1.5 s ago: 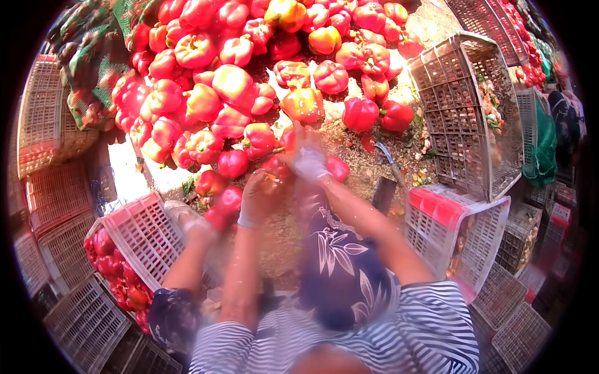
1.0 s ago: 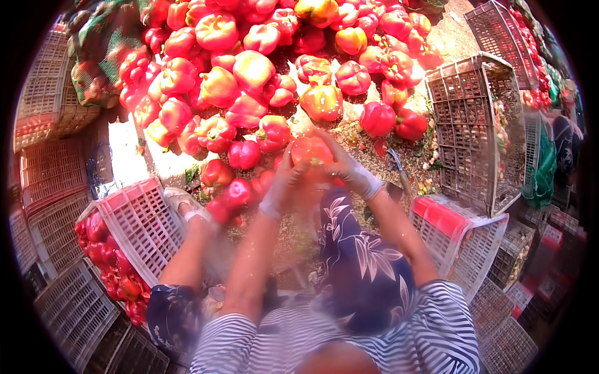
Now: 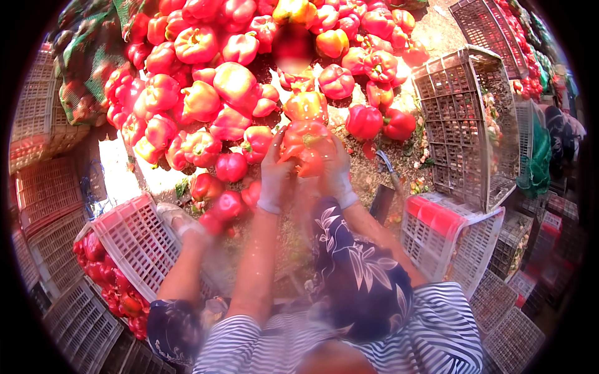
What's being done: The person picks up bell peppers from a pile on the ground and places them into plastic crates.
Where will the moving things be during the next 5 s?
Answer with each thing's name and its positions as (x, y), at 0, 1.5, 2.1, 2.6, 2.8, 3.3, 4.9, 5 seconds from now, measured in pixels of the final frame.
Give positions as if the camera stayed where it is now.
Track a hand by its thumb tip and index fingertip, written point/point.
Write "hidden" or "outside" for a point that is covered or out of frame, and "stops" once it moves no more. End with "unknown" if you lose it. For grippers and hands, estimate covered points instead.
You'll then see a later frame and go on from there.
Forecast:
orange-red bell pepper: (307, 147) (306, 164) (312, 161) (310, 154) (317, 148) (320, 154) hidden hidden
large red bell pepper: (364, 122) (364, 122) (364, 122) (364, 122) (364, 122) (369, 121) (330, 146) (330, 146)
left hand: (295, 163)/(285, 131) (283, 157)/(294, 144) (305, 155)/(305, 139) (291, 149)/(300, 135) (303, 149)/(303, 138) (317, 159)/(317, 158) (332, 158)/(318, 126) (332, 159)/(317, 126)
right hand: (317, 142)/(318, 131) (314, 144)/(314, 126) (319, 142)/(320, 142) (332, 144)/(332, 141) (317, 154)/(323, 127) (345, 110)/(346, 109) (330, 151)/(335, 128) (330, 148)/(336, 127)

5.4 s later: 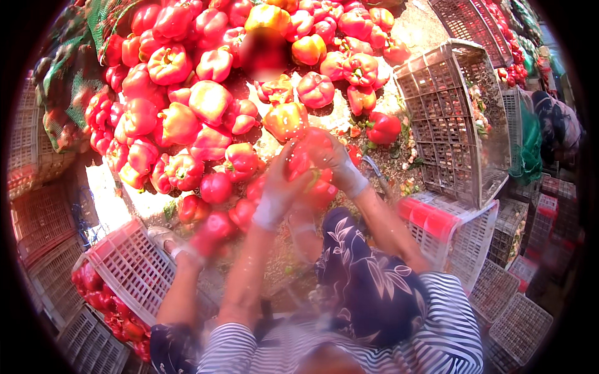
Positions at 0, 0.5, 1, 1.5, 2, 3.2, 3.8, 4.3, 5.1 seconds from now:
large red bell pepper: (310, 154) (310, 163) (291, 162) (290, 166) (295, 164) (300, 165) (303, 170) stops
small red bell pepper: (321, 193) (321, 193) (321, 193) (321, 193) (321, 193) (321, 193) (321, 193) (321, 193) (329, 172)
left hand: (310, 174)/(295, 139) (286, 170)/(287, 151) (287, 161)/(268, 134) (290, 168)/(276, 145) (289, 167)/(281, 146) (285, 154)/(273, 130) (293, 155)/(295, 148) (282, 171)/(268, 152) (316, 189)/(314, 183)
right hand: (313, 145)/(310, 134) (335, 143)/(324, 139) (318, 133)/(333, 104) (286, 195)/(289, 150) (289, 177)/(301, 154) (306, 167)/(308, 144) (418, 128)/(412, 112) (357, 197)/(359, 161) (328, 167)/(341, 153)

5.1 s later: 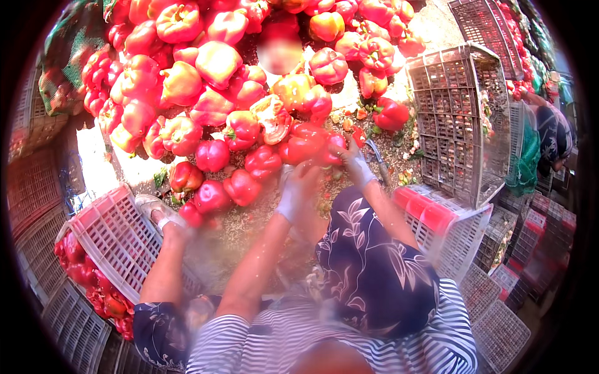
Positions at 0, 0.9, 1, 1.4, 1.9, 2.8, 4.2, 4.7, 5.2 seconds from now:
small red bell pepper: (334, 149) (316, 159) (313, 158) (310, 151) (307, 147) (291, 161) (315, 147) (293, 147) (307, 150)
cleaver: (373, 188) (373, 188) (373, 188) (373, 188) (373, 188) (362, 196) (328, 156) (344, 154) hidden
left hand: (317, 166)/(314, 161) (302, 152)/(317, 146) (299, 153)/(310, 146) (292, 147)/(299, 142) (285, 142)/(294, 140) (270, 151)/(288, 154) (294, 143)/(306, 135) (263, 144)/(281, 133) (277, 141)/(298, 133)
right hand: (330, 145)/(344, 134) (310, 177)/(315, 136) (307, 175)/(314, 136) (299, 163)/(314, 129) (294, 149)/(317, 123) (354, 222)/(364, 217) (330, 173)/(333, 169) (344, 182)/(342, 178) (330, 188)/(340, 164)

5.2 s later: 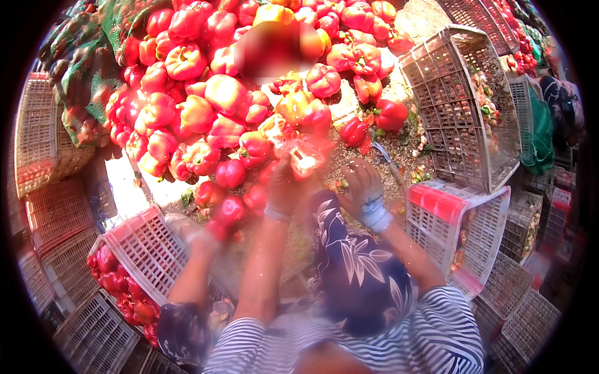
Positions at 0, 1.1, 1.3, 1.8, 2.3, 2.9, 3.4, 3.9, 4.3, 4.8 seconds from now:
small red bell pepper: (306, 157) (300, 148) (295, 149) hidden hidden hidden hidden hidden hidden hidden
round red bell pepper: (273, 176) (273, 176) (273, 176) (273, 176) (273, 176) (273, 176) (281, 171) (308, 169) (303, 173) (306, 164)
left hand: (283, 155)/(302, 145) (311, 162)/(296, 137) (305, 157)/(286, 132) (318, 151)/(323, 156) (326, 159)/(326, 157) (257, 131)/(241, 118) (293, 177)/(270, 161) (308, 177)/(303, 155) (297, 172)/(305, 160) (317, 173)/(308, 162)
right hand: (340, 192)/(344, 168) (310, 143)/(309, 130) (309, 137)/(305, 132) (325, 151)/(325, 141) (330, 157)/(326, 149) (495, 90)/(498, 91) (400, 134)/(403, 118) (311, 179)/(315, 145) (301, 188)/(311, 149) (308, 155)/(319, 141)

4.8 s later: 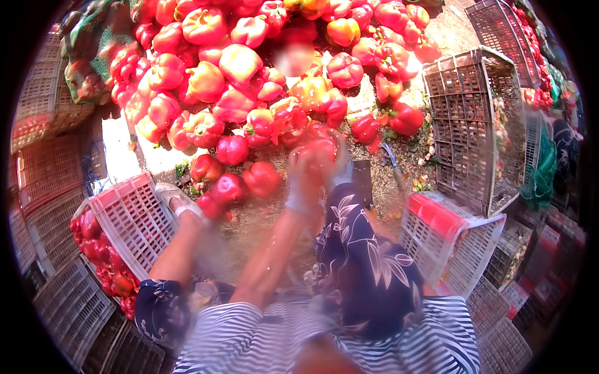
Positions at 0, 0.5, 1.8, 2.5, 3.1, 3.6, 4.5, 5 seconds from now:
round red bell pepper: (318, 152) (329, 141) (306, 142) (322, 129) (343, 150) (354, 135) (118, 255) (121, 256)
red bell pepper with green stem: (259, 127) (259, 127) (259, 127) (259, 127) (259, 127) (259, 127) (259, 127) (261, 113)
left hand: (325, 164)/(319, 151) (322, 172)/(330, 146) (304, 153)/(299, 129) (321, 140)/(310, 113) (335, 117)/(333, 126) (334, 126)/(343, 124) (104, 245)/(98, 241) (107, 255)/(101, 251)
right hand: (321, 143)/(335, 132) (342, 113)/(346, 108) (310, 164)/(312, 139) (332, 133)/(338, 125) (325, 139)/(335, 121) (354, 143)/(356, 126) (391, 142)/(387, 111) (259, 122)/(258, 98)

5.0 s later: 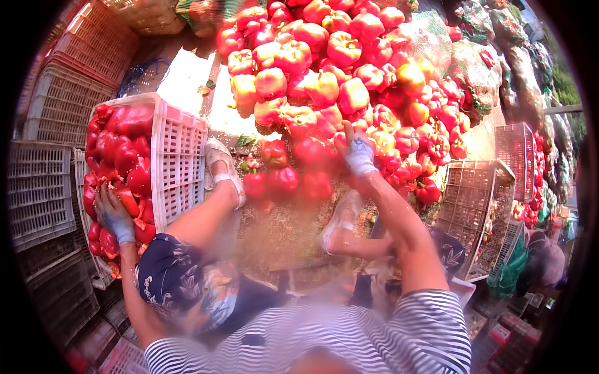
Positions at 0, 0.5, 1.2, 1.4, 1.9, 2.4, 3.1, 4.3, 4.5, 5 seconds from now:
red bell pepper with green stem: (332, 138) (331, 131) (334, 167) (330, 201) (328, 204) (320, 190) (326, 188) (305, 186) (331, 185) (366, 182)
left hand: (109, 191)/(102, 183) (107, 194)/(101, 186) (212, 180)/(207, 145) (327, 211)/(342, 189) (324, 222)/(337, 206) (332, 213)/(328, 195) (332, 224)/(342, 204) (298, 184)/(300, 177) (332, 178)/(335, 167) (355, 186)/(362, 179)
right hand: (334, 144)/(341, 127) (319, 116)/(320, 106) (321, 199)/(352, 155) (324, 243)/(353, 191) (338, 236)/(357, 192) (337, 199)/(359, 167) (343, 179)/(345, 149) (418, 184)/(409, 180) (515, 220)/(509, 206) (390, 198)/(396, 175)

